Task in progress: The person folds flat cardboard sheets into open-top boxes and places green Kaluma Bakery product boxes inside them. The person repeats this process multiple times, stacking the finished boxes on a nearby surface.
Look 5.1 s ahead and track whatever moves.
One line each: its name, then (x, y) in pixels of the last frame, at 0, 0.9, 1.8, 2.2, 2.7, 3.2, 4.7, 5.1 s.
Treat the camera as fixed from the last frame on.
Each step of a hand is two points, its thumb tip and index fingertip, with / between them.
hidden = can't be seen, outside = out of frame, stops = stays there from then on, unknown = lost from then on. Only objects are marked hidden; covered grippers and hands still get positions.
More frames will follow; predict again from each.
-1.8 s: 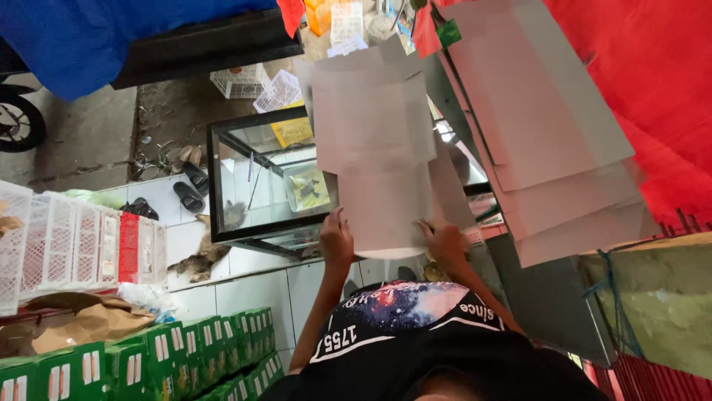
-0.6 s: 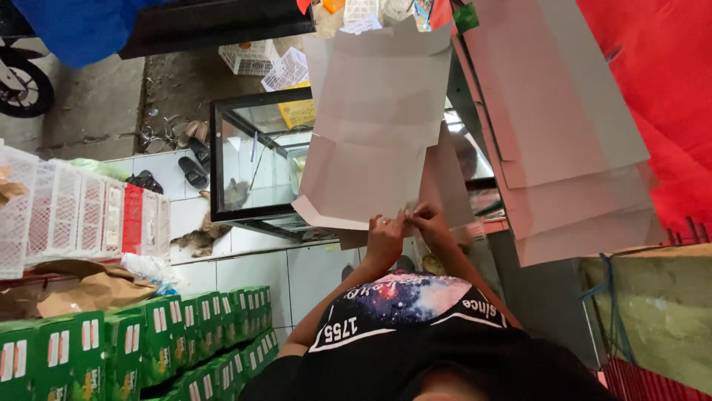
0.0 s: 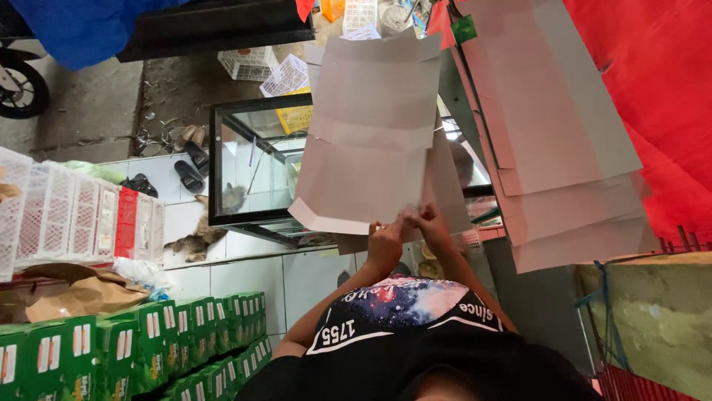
green Kaluna Bakery cardboard box with grey inside: (369, 136) (364, 130) (362, 124) (359, 125) (362, 120) (375, 132) (394, 144) (393, 147)
left hand: (396, 234)/(401, 212) (393, 225)/(401, 200) (398, 203)/(398, 197) (403, 196)/(404, 194) (353, 191)/(350, 178) (336, 212)/(339, 212) (369, 238)/(366, 240) (367, 241)/(360, 240)
right hand: (410, 215)/(421, 214) (408, 210)/(410, 205) (406, 209)/(401, 196) (411, 209)/(405, 192) (412, 205)/(410, 200) (381, 228)/(381, 220) (373, 238)/(374, 238) (373, 233)/(371, 236)

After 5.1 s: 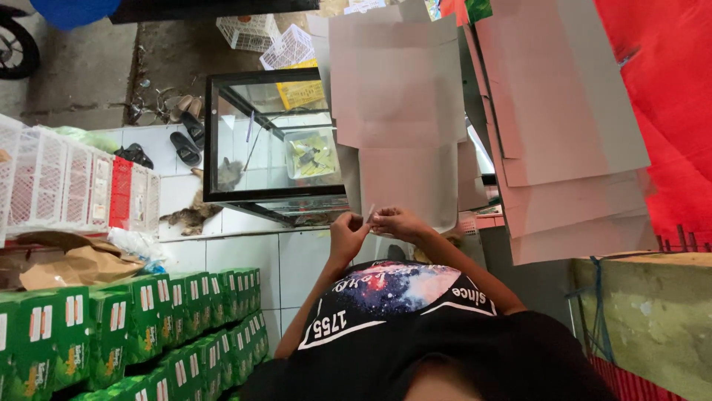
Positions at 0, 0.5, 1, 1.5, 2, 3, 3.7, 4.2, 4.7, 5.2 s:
green Kaluna Bakery cardboard box with grey inside: (400, 128) (396, 136) (384, 133) (382, 148) (395, 197) (365, 140) (372, 142) (374, 143) (379, 138) (390, 151)
left hand: (370, 225)/(362, 223) (351, 227)/(344, 225) (338, 157)/(313, 139) (341, 158)/(346, 157) (330, 182)/(335, 176) (403, 146)/(401, 142) (404, 149)/(404, 155) (346, 156)/(343, 151) (330, 168)/(341, 162) (340, 179)/(336, 189)
right hand: (376, 216)/(373, 219) (386, 214)/(381, 206) (439, 157)/(457, 146) (425, 149)/(416, 156) (432, 177)/(427, 163) (413, 152)/(411, 151) (408, 157)/(404, 155) (419, 151)/(422, 138) (423, 176)/(434, 178) (354, 153)/(352, 153)

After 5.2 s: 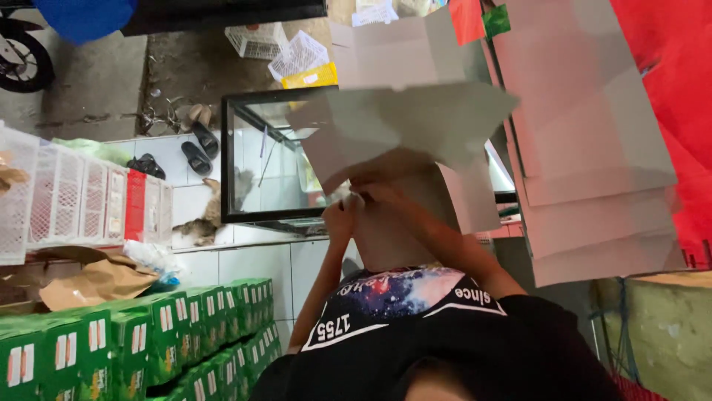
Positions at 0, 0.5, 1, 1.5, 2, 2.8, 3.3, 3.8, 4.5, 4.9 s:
green Kaluna Bakery cardboard box with grey inside: (400, 167) (408, 176) (406, 178) (405, 180) (403, 185) (375, 189) (372, 208) (370, 209) (400, 201) (410, 174)
left hand: (350, 194)/(345, 204) (357, 190)/(357, 184) (354, 186)/(358, 177) (358, 188)/(353, 190) (356, 189)/(340, 193) (403, 215)/(405, 212) (401, 233)/(395, 218) (397, 244)/(401, 235) (317, 191)/(280, 177) (359, 190)/(357, 171)
right hand: (364, 169)/(362, 169) (369, 174)/(363, 171) (365, 188)/(359, 182) (418, 172)/(415, 160) (492, 156)/(506, 137) (435, 203)/(442, 209) (427, 222)/(449, 226) (439, 246)/(438, 245) (518, 190)/(503, 188) (433, 183)/(433, 169)

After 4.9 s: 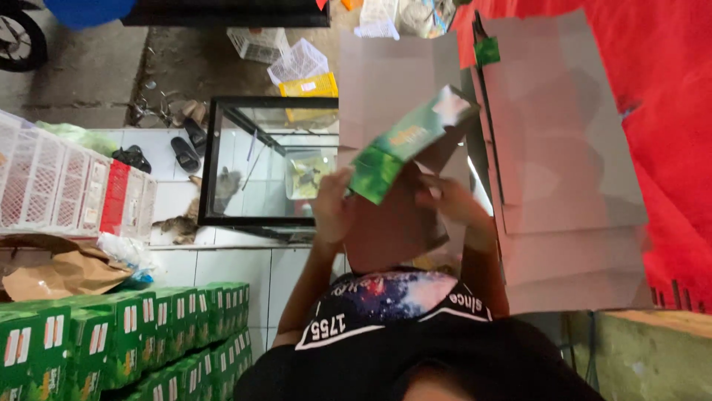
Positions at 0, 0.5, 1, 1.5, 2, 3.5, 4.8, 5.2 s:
green Kaluna Bakery cardboard box with grey inside: (400, 178) (415, 162) (431, 188) (440, 188) (451, 201) (388, 190) (380, 173) (365, 165)
left hand: (349, 189)/(349, 170) (356, 208)/(366, 190) (370, 209)/(370, 205) (373, 202)/(374, 195) (396, 237)/(390, 214) (330, 175)/(331, 154) (339, 197)/(335, 185) (397, 213)/(390, 188)
right hand: (423, 189)/(423, 175) (442, 202)/(441, 185) (441, 197)/(442, 178) (448, 203)/(453, 184) (448, 216)/(456, 196) (436, 171)/(436, 163) (418, 176)/(422, 173) (414, 218)/(412, 192)

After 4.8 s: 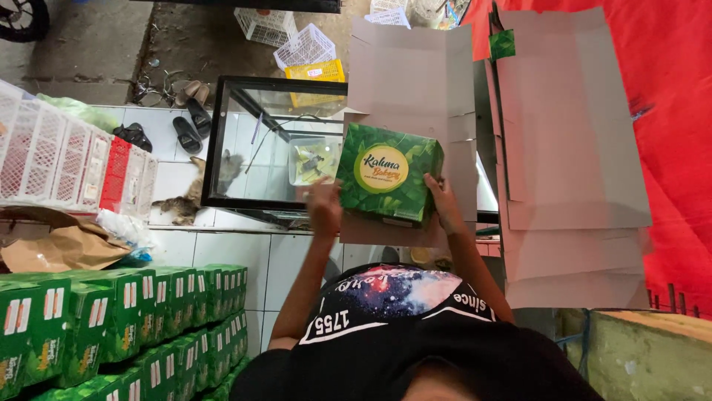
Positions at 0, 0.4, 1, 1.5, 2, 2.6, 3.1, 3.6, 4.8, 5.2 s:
green Kaluna Bakery cardboard box with grey inside: (388, 173) (379, 166) (386, 167) (359, 154) (264, 152) stops
flat grey cardboard box sheet: (412, 114) (412, 114) (412, 114) (412, 114) (412, 114) (448, 136) (436, 142) (445, 148) (459, 153) (406, 135)
left hand: (345, 195)/(341, 183) (404, 215)/(398, 189) (402, 217)/(406, 195) (369, 192)/(373, 182) (278, 194)/(280, 174) (374, 239)/(350, 212) (373, 240)/(366, 239) (391, 249)/(390, 226) (360, 224)/(364, 214) (340, 203)/(332, 207)
right hand: (427, 177)/(430, 174) (420, 220)/(420, 194) (413, 208)/(417, 196) (404, 185)/(406, 170) (458, 217)/(477, 209) (455, 234)/(486, 215) (467, 228)/(471, 226) (444, 226)/(439, 222) (434, 225)/(430, 220) (417, 212)/(429, 210)

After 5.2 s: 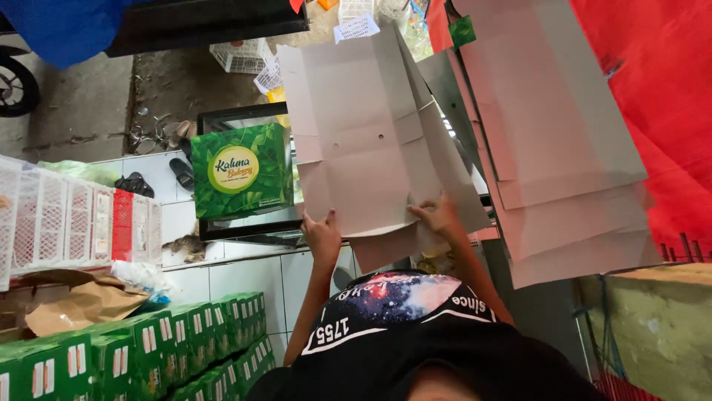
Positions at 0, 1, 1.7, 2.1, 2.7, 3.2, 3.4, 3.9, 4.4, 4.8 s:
flat grey cardboard box sheet: (362, 136) (371, 144) (365, 142) (372, 136) (379, 136) (386, 144) (391, 143) (394, 138) stops
left hand: (333, 211)/(327, 216) (408, 227)/(406, 215) (409, 233)/(412, 208) (403, 235)/(408, 208) (408, 233)/(409, 232) (327, 231)/(315, 198) (343, 224)/(325, 207) (362, 225)/(358, 234) (365, 227)/(362, 228) (372, 234)/(363, 227)
right hand: (411, 209)/(424, 205) (422, 224)/(417, 220) (422, 216)/(425, 216) (418, 222)/(420, 217) (421, 221)/(419, 212) (429, 221)/(434, 213) (399, 220)/(409, 203) (373, 223)/(371, 221) (369, 222)/(370, 225) (372, 226)/(371, 228)

